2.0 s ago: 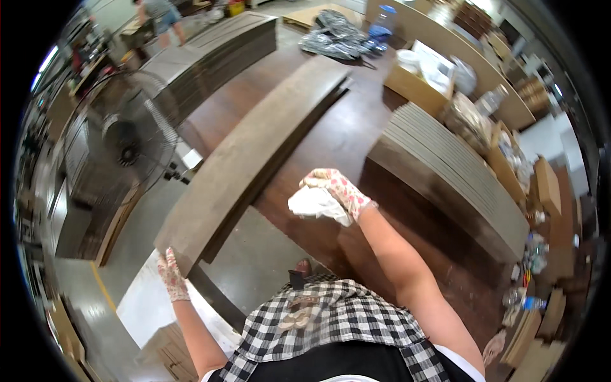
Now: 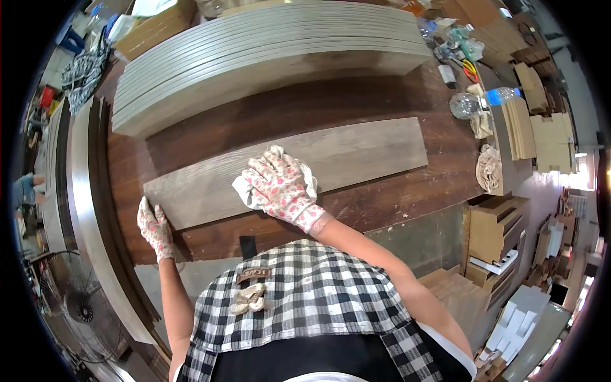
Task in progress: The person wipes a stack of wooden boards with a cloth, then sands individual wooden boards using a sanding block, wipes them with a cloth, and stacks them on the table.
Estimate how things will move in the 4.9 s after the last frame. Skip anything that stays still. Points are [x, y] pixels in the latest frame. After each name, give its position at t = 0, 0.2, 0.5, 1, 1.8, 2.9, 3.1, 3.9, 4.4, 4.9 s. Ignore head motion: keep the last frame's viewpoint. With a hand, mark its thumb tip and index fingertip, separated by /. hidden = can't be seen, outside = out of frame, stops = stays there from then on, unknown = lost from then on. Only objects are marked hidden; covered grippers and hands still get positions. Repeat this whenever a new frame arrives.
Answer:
white cloth: [258, 186] [377, 141] [419, 133] [447, 166] [342, 175] [458, 170] stops
sanding block: [482, 127] [482, 127] [482, 127] [482, 127] [482, 127] [356, 133] [312, 144] [272, 147] [439, 120] [351, 152]
wooden board: [305, 166] [285, 169] [291, 167] [290, 180] [291, 184] [283, 195] [278, 192] [292, 176] [297, 175] [245, 196]
left hand: [157, 205]/[144, 196] [151, 210]/[139, 203] [146, 198]/[148, 193] [141, 229]/[139, 218] [154, 227]/[157, 224] [149, 229]/[151, 228] [161, 223]/[163, 221] [184, 209]/[188, 203] [151, 213]/[158, 210] [124, 234]/[151, 223]
right hand: [305, 159]/[291, 148] [377, 139]/[381, 130] [429, 119]/[426, 115] [447, 149]/[446, 145] [352, 166]/[357, 153] [368, 148]/[367, 124] [334, 154]/[328, 131] [298, 152]/[286, 130] [442, 124]/[439, 108] [370, 150]/[372, 128]

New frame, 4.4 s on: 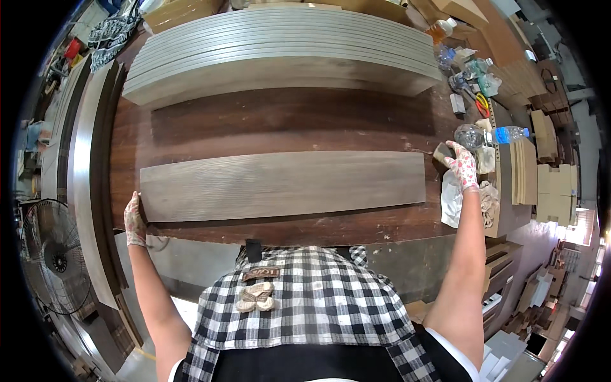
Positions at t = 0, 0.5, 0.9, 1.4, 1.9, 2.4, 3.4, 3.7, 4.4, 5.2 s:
sanding block: [444, 154] [351, 166] [116, 229] [111, 177] [150, 185] [460, 163] [489, 168] stops
wooden board: [286, 184] [202, 208] [174, 216] [155, 220] [196, 228] [288, 200] [172, 242] [127, 245] [83, 205] [65, 188]
left hand: [134, 193]/[142, 191] [105, 207]/[133, 202] [103, 211]/[134, 201] [112, 211]/[142, 199] [102, 215]/[126, 210] [131, 207]/[139, 205] [96, 222]/[104, 223] [87, 273]/[91, 267] [112, 305]/[117, 306] [131, 109]/[126, 106]
right hand: [446, 158]/[446, 141] [360, 174]/[367, 150] [139, 226]/[125, 209] [124, 173]/[120, 159] [164, 187]/[163, 163] [458, 164]/[471, 157] [313, 235]/[304, 249] [265, 229]/[267, 221] [98, 199]/[102, 203] [405, 104]/[430, 101]

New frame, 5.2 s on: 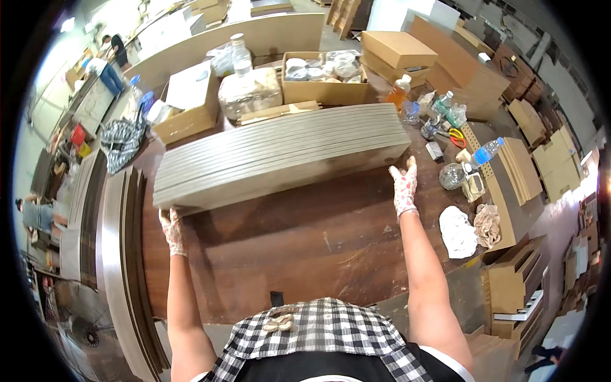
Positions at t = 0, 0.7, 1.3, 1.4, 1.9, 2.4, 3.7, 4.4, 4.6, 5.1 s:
white cloth: [457, 232] [457, 232] [457, 232] [457, 232] [457, 234] [273, 276] [457, 246] stops
sanding block: [474, 187] [474, 187] [474, 187] [474, 187] [474, 187] [474, 187] [474, 187] [475, 184] [444, 199] [287, 259]
wooden board: [286, 179] [301, 231] [305, 257] [308, 261] [311, 271] [320, 265] [313, 279] [307, 289] [308, 289] [288, 284]
left hand: [169, 208]/[162, 204] [163, 244]/[159, 242] [176, 267]/[173, 263] [178, 271]/[175, 266] [176, 281]/[175, 278] [184, 277]/[185, 274] [179, 292]/[182, 290] [168, 293]/[171, 292] [171, 295]/[176, 296] [193, 294]/[199, 289]
right hand: [391, 168]/[411, 157] [413, 190]/[425, 179] [419, 215]/[423, 205] [422, 218]/[425, 209] [459, 227]/[462, 219] [280, 298]/[269, 285] [472, 233]/[467, 225] [474, 185]/[485, 181] [446, 205]/[452, 192] [295, 264]/[292, 247]

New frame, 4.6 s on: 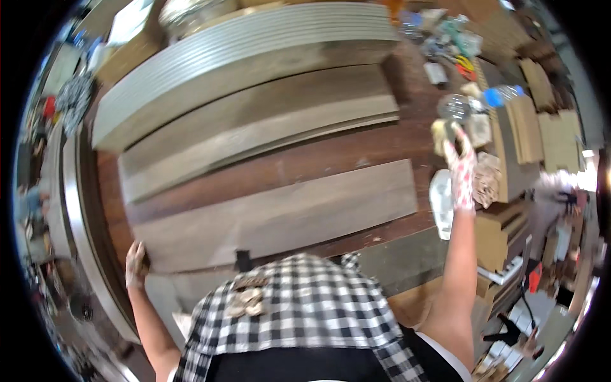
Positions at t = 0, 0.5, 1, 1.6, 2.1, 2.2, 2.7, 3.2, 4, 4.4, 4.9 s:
sanding block: [444, 135] [243, 194] [216, 188] [362, 160] [438, 153] [469, 148] [481, 129] stops
wooden board: [282, 216] [217, 230] [235, 224] [278, 212] [290, 209] [287, 210] [294, 211] [262, 225] [91, 264] [101, 243] [82, 242]
left hand: [141, 244]/[146, 243] [158, 240]/[165, 232] [193, 226]/[199, 216] [166, 230]/[170, 226] [131, 236]/[140, 232] [126, 241]/[134, 235] [130, 246]/[138, 241] [119, 243]/[123, 234] [158, 348]/[160, 345] [144, 331]/[148, 331] [130, 191]/[126, 185]
right hand: [444, 142]/[453, 127] [255, 199]/[250, 178] [221, 192]/[218, 173] [348, 161]/[361, 147] [435, 152]/[444, 142] [468, 148]/[477, 143] [498, 131]/[502, 130] [351, 214]/[330, 224] [102, 221]/[109, 221] [138, 235]/[140, 236] [314, 120]/[316, 107]

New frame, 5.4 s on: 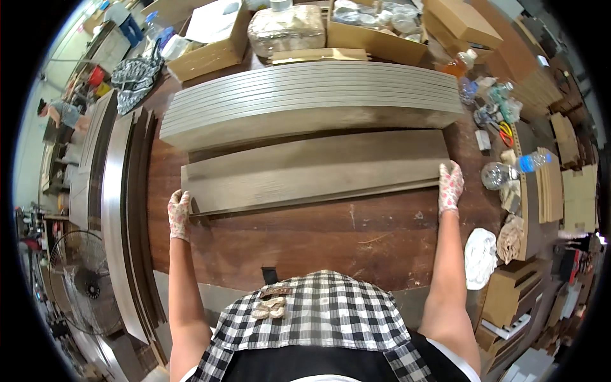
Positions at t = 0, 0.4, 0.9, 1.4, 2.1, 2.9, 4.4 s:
sanding block: [511, 196] [511, 196] [511, 196] [511, 196] [511, 196] [511, 197] [222, 210]
small stack of wooden boards: [315, 170] [307, 213] [309, 238] [307, 235] [322, 237] [308, 240] [306, 243]
left hand: [185, 192]/[184, 188] [178, 227]/[177, 220] [186, 239]/[180, 232] [187, 241]/[181, 236] [189, 241]/[184, 238] [166, 238]/[165, 237] [221, 257]/[214, 250]
right hand: [442, 165]/[452, 162] [456, 202]/[457, 198] [456, 245]/[455, 249] [455, 241]/[457, 246] [406, 238]/[415, 220] [510, 201]/[522, 200] [234, 210]/[225, 192]

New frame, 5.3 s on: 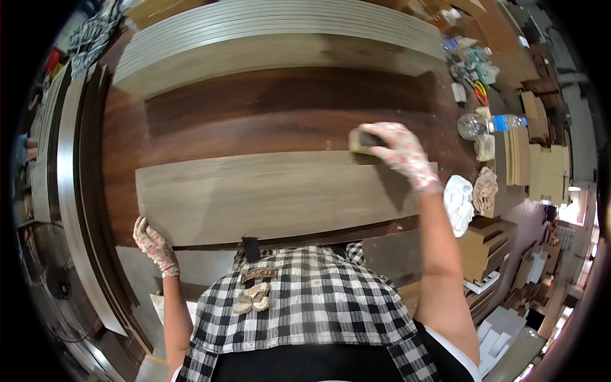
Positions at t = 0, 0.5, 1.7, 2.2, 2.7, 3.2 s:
sanding block: [365, 142] [432, 147] [485, 150] [479, 148] stops
small stack of wooden boards: [284, 196] [283, 192] [273, 188] [268, 194] [251, 183] [247, 213]
left hand: [148, 227]/[144, 219] [136, 229]/[132, 220] [126, 228]/[122, 221] [126, 234]/[123, 228] [135, 211]/[133, 207] [151, 258]/[144, 243]
right hand: [376, 149]/[369, 128] [436, 154]/[437, 136] [485, 153]/[495, 149] [446, 166]/[452, 156] [415, 166]/[426, 160] [415, 154]/[421, 145]

